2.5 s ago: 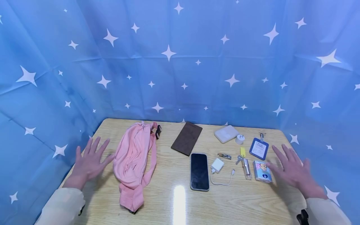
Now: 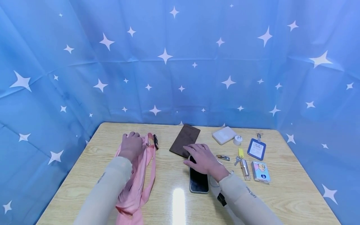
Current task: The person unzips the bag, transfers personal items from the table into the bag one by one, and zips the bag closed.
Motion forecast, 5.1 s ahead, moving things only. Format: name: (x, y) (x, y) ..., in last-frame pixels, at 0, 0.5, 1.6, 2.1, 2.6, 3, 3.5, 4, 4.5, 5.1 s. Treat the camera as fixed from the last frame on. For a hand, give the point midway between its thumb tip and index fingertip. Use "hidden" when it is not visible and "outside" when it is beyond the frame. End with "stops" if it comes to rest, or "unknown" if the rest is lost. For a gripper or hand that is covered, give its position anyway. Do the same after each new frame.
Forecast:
pink waist bag: (135, 175) (134, 176) (150, 176) (152, 179) (153, 180) (153, 181) (152, 182) (152, 185) (153, 181) (155, 176)
left hand: (147, 145) (144, 147) (156, 136) (162, 139) (163, 139) (163, 141) (164, 137) (168, 138) (165, 136) (166, 132)

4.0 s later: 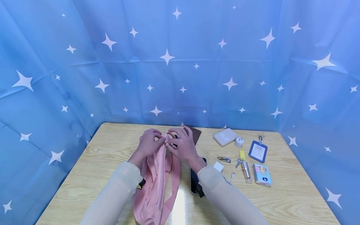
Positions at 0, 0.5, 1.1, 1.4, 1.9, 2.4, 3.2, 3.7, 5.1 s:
pink waist bag: (153, 186) (154, 182) (155, 177) (158, 172) (159, 168) (159, 165) (158, 169) (161, 167) (161, 165)
left hand: (169, 139) (166, 137) (167, 133) (166, 130) (163, 128) (160, 126) (163, 127) (166, 140) (153, 145)
right hand: (171, 144) (172, 148) (174, 152) (176, 159) (180, 169) (180, 181) (173, 162) (173, 161) (176, 158)

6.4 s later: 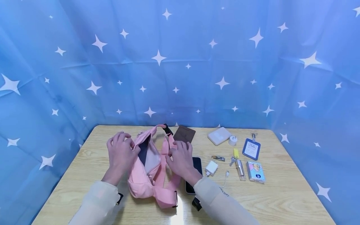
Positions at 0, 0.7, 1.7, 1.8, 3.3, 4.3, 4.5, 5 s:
blue ID badge holder: (251, 149) (251, 149) (251, 149) (251, 149) (251, 147) (249, 138) (244, 134) (218, 134)
right hand: (172, 157) (194, 149) (247, 146) (252, 146) (257, 155) (262, 140) (257, 135) (230, 133)

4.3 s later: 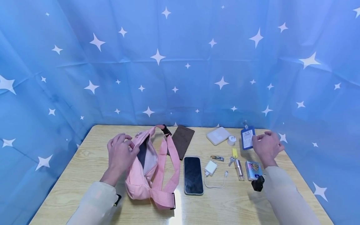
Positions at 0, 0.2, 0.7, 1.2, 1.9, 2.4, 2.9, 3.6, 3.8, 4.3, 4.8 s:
pink waist bag: (143, 166) (144, 166) (146, 165) (151, 164) (153, 166) (153, 166) (153, 166) (152, 165) stops
blue ID badge holder: (248, 138) (242, 134) (217, 134) (184, 146) (164, 153) (159, 152) (157, 151) (155, 161) stops
left hand: (140, 149) (141, 148) (144, 148) (150, 146) (153, 145) (155, 145) (154, 145) (152, 145) (151, 146) (149, 146) (148, 147)
right hand: (261, 140) (256, 136) (229, 134) (196, 143) (175, 151) (169, 151) (164, 157) (166, 153) (174, 148) (197, 144) (230, 144)

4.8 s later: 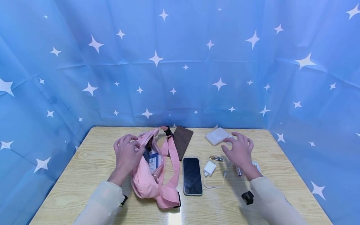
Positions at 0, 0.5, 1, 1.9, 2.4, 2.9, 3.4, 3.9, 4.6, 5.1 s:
colorful pocket tissue pack: (256, 168) (256, 168) (252, 171) (252, 169) (250, 158) (234, 149) (220, 149) (199, 147) (167, 150) (155, 155)
right hand: (228, 144) (254, 157) (258, 166) (260, 166) (258, 155) (242, 146) (228, 144) (206, 143) (175, 145) (164, 151)

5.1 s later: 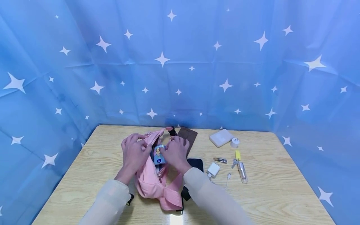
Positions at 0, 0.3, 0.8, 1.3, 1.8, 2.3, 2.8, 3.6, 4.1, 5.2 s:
colorful pocket tissue pack: (159, 155) (157, 159) (154, 161) stops
clear and silver cosmetic tube: (242, 172) (242, 172) (242, 172) (242, 172) (242, 172) (242, 172) (242, 172) (242, 172) (243, 171) (242, 163)
right hand: (168, 151) (166, 154) (164, 157) (185, 149) (211, 147) (231, 149) (246, 152) (248, 167) (248, 172) (248, 165)

